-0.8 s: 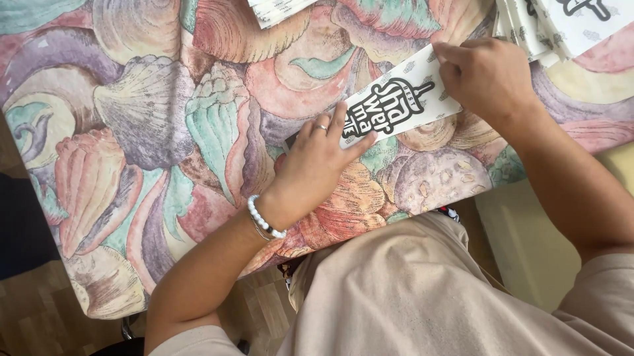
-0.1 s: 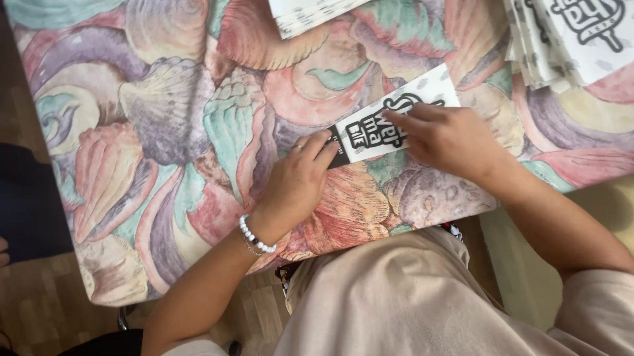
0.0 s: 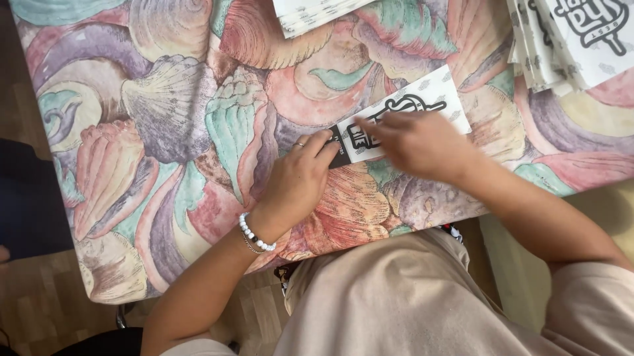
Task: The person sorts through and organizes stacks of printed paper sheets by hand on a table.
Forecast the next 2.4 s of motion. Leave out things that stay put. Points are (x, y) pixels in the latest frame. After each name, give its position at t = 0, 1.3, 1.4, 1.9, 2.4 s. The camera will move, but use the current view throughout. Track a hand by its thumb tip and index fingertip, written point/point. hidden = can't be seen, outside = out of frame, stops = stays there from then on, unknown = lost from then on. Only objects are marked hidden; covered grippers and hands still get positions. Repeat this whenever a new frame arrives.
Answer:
folded printed paper wrapper: (388, 123) (569, 21) (551, 26) (558, 42) (556, 49)
stack of folded printed wrappers: (577, 34) (577, 34) outside outside outside
left hand: (321, 163)/(339, 147) outside outside outside outside
right hand: (389, 137)/(363, 127) outside outside outside outside

